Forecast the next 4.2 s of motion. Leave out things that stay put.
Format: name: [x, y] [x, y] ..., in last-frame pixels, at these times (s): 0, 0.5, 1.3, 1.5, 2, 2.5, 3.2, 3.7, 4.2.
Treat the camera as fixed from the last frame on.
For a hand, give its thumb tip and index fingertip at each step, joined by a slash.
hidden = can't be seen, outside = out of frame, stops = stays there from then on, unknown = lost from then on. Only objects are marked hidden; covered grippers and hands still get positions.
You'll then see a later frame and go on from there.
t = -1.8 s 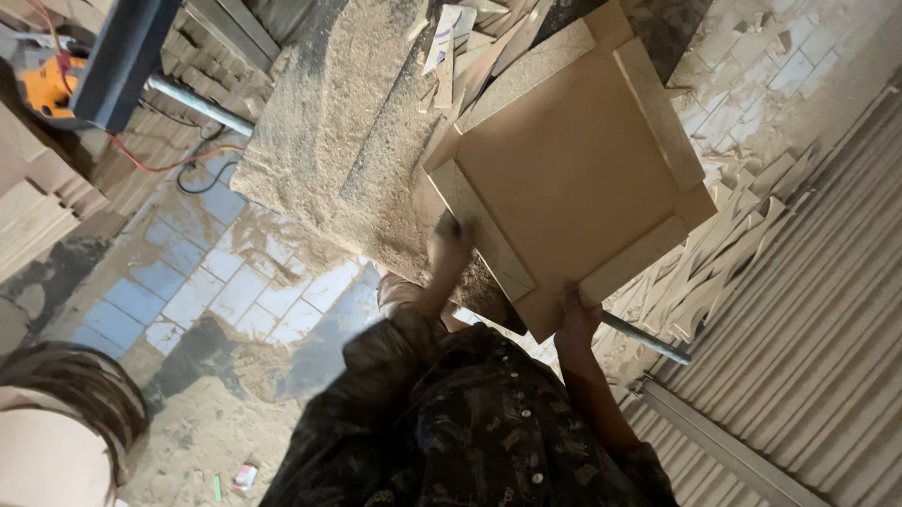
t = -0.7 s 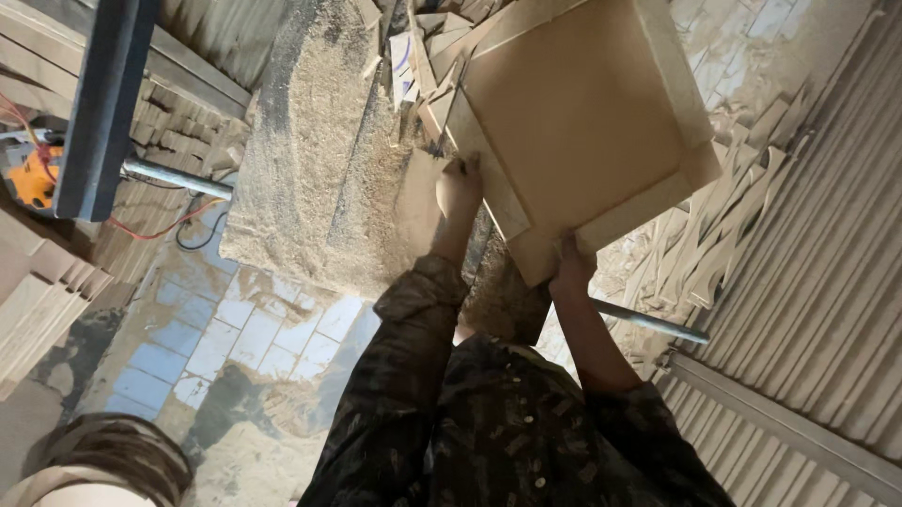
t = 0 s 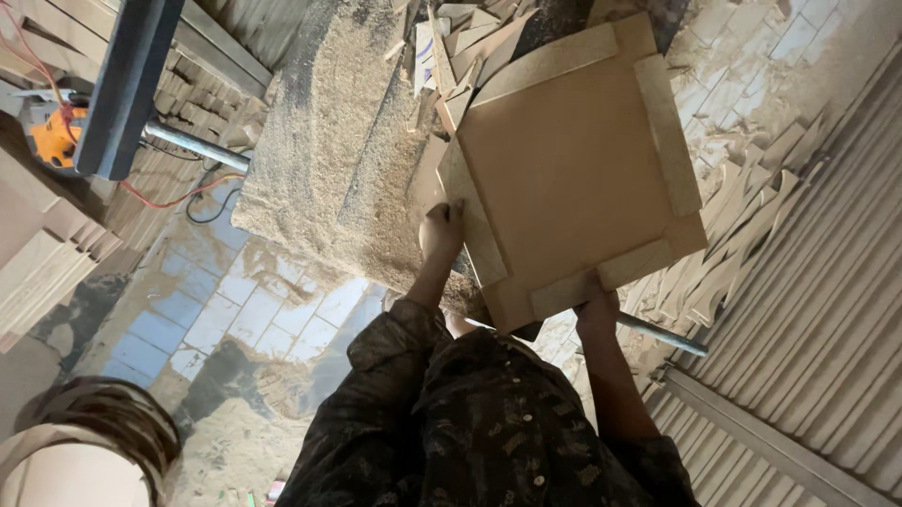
left hand: [462, 191]/[457, 212] [478, 222]/[467, 229] [480, 216]/[466, 221] [470, 210]/[462, 223] [462, 230]/[451, 243] [465, 188]/[452, 201] [449, 189]/[436, 198] [442, 178]/[430, 181] [484, 253]/[484, 264]
right hand: [596, 260]/[597, 249] [578, 258]/[582, 248] [577, 262]/[575, 256] [567, 275]/[561, 271] [550, 275]/[540, 272] [546, 248]/[534, 248] [534, 277]/[515, 271] [559, 269]/[554, 263] [546, 282]/[532, 277]

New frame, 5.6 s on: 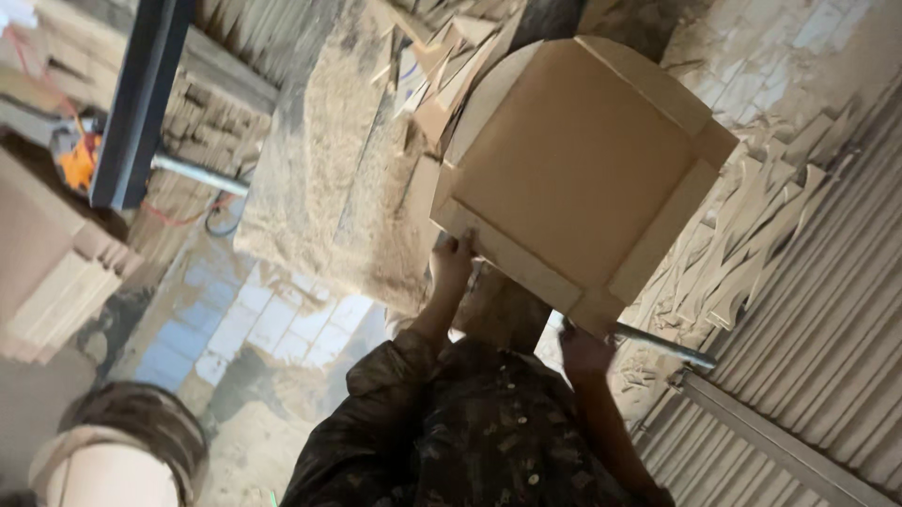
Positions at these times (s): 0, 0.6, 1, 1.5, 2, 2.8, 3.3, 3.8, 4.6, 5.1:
brown MDF board with edge strips: [581, 177] [566, 201] [564, 190] [566, 189] [562, 188] [593, 132] [561, 196] [561, 189] [567, 175] [573, 170]
left hand: [474, 225]/[475, 242] [462, 256]/[466, 267] [454, 235]/[458, 255] [446, 214]/[451, 237] [472, 238]/[467, 246] [492, 152]/[485, 173] [457, 239]/[453, 251] [460, 202]/[451, 224] [477, 213]/[466, 233] [475, 214]/[464, 215]
right hand: [590, 300]/[577, 284] [616, 300]/[604, 289] [602, 299]/[586, 286] [591, 300]/[584, 284] [577, 302]/[570, 286] [591, 233]/[583, 223] [573, 304]/[562, 294] [569, 275]/[564, 270] [571, 260]/[566, 258] [572, 262]/[568, 256]

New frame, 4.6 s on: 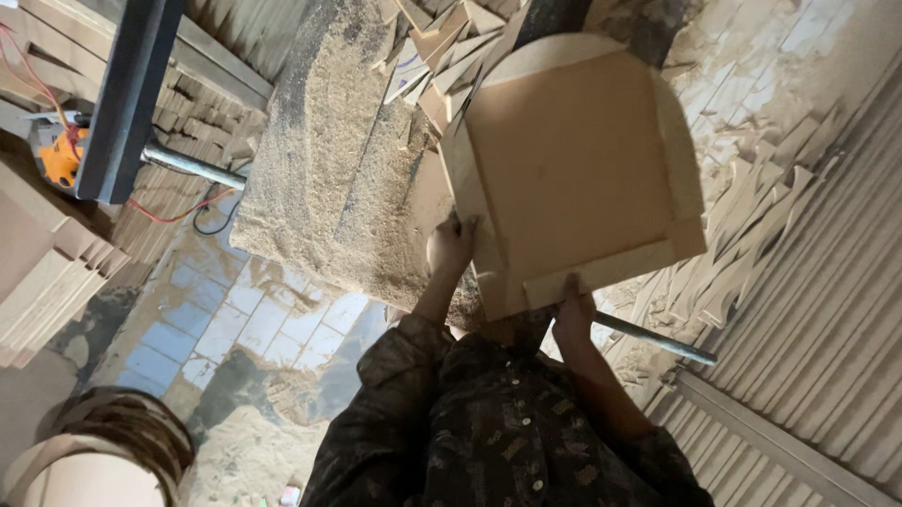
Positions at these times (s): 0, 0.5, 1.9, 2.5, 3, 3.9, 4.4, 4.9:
brown MDF board with edge strips: [571, 172] [577, 167] [572, 164] [566, 182] [568, 185] [563, 185] [559, 192] [561, 196]
left hand: [479, 210]/[467, 231] [478, 211]/[466, 213] [461, 198]/[453, 209] [452, 200]/[440, 210] [443, 208]/[433, 219] [436, 256]/[436, 268] [469, 260]/[475, 280] [471, 272]/[479, 293]
right hand: [575, 258]/[569, 255] [576, 259]/[571, 254] [530, 258]/[524, 259] [515, 275]/[500, 273] [560, 285]/[540, 276] [538, 283]/[526, 278] [526, 284]/[514, 281] [530, 293]/[516, 287]

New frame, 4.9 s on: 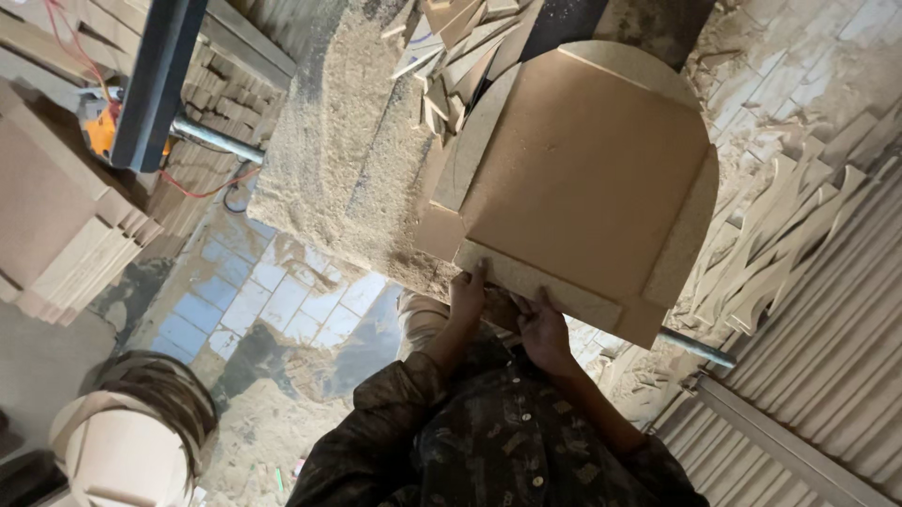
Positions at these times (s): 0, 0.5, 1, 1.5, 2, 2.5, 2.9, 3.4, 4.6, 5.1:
brown MDF board with edge strips: [581, 182] [582, 184] [585, 174] [630, 89] [639, 74] [585, 172] [583, 170] [584, 172] [574, 176] [581, 162]
left hand: [484, 256]/[492, 279] [475, 245]/[481, 269] [471, 231]/[478, 247] [507, 139]/[507, 174] [523, 94]/[517, 130] [480, 231]/[480, 245] [478, 221]/[481, 241] [472, 211]/[475, 239] [485, 214]/[478, 222] [488, 194]/[484, 211]
right hand: [542, 280]/[530, 274] [530, 275]/[511, 274] [524, 264]/[510, 264] [562, 180]/[552, 185] [575, 139]/[556, 142] [665, 300]/[635, 287] [646, 275]/[634, 276] [634, 284]/[625, 273] [598, 288]/[593, 270] [604, 276]/[584, 261]

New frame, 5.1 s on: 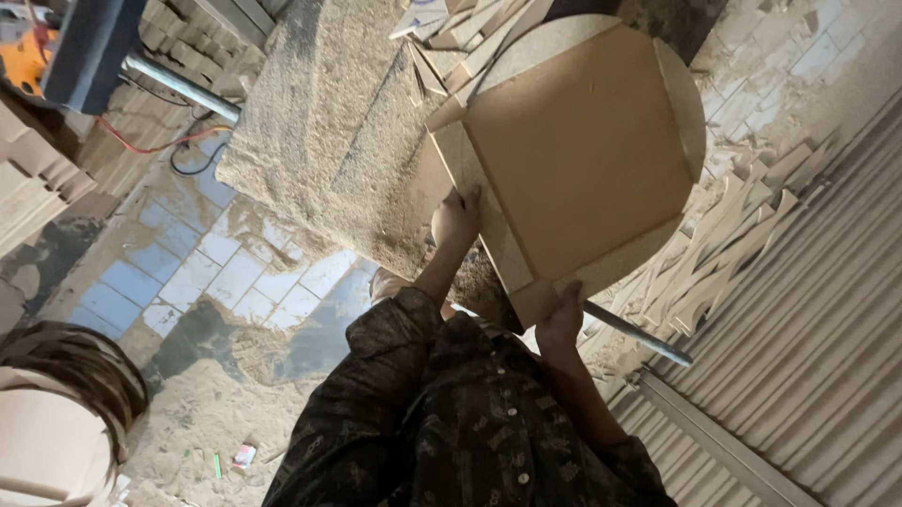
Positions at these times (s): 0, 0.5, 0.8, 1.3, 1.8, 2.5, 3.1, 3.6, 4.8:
brown MDF board with edge strips: [575, 156] [596, 122] [607, 109] [573, 168] [572, 168] [591, 139] [580, 165] [577, 172] [575, 170]
left hand: [479, 180]/[471, 196] [501, 132]/[494, 159] [515, 107]/[497, 135] [471, 168]/[458, 193] [478, 204]/[466, 208] [491, 164]/[479, 183] [472, 189]/[464, 202] [465, 230]/[451, 241] [448, 205]/[438, 214]
right hand: [587, 271]/[567, 255] [603, 232]/[587, 215] [612, 214]/[597, 200] [585, 270]/[570, 254] [580, 264]/[572, 252] [579, 238]/[568, 230] [560, 273]/[545, 273] [548, 278]/[538, 272] [520, 273]/[500, 268]

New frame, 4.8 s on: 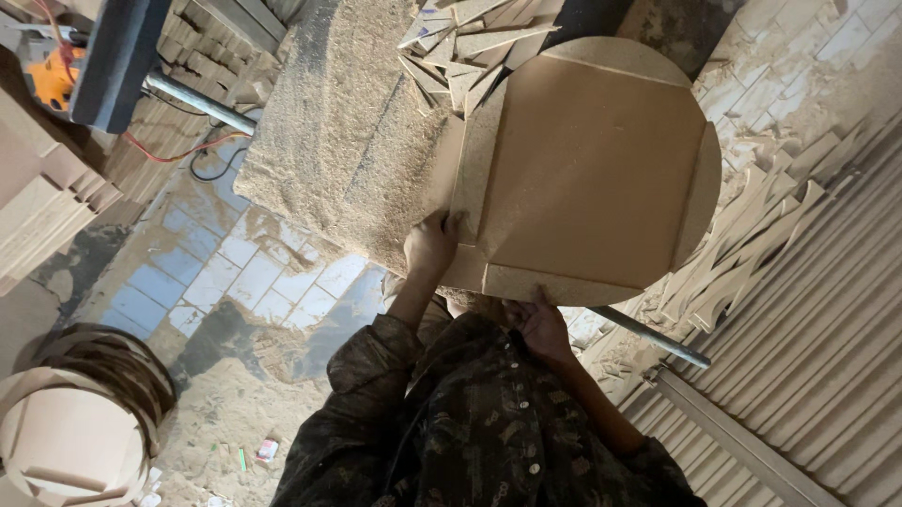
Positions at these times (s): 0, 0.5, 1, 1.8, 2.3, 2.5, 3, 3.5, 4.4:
brown MDF board with edge strips: [589, 172] [593, 156] [592, 157] [586, 170] [581, 175] [581, 176] [585, 170] [598, 149] [617, 122]
left hand: [461, 209]/[451, 218] [466, 198]/[453, 208] [466, 197]/[453, 207] [454, 170]/[442, 177] [471, 259]/[463, 258] [482, 250]/[481, 268] [473, 239]/[472, 261] [480, 213]/[480, 236] [505, 172]/[500, 201]
right hand: [534, 276]/[515, 271] [539, 254]/[517, 252] [537, 254]/[515, 254] [567, 269]/[546, 260] [553, 270]/[536, 262] [547, 274]/[531, 261] [545, 270]/[529, 262] [553, 241]/[544, 234] [572, 223]/[576, 200]

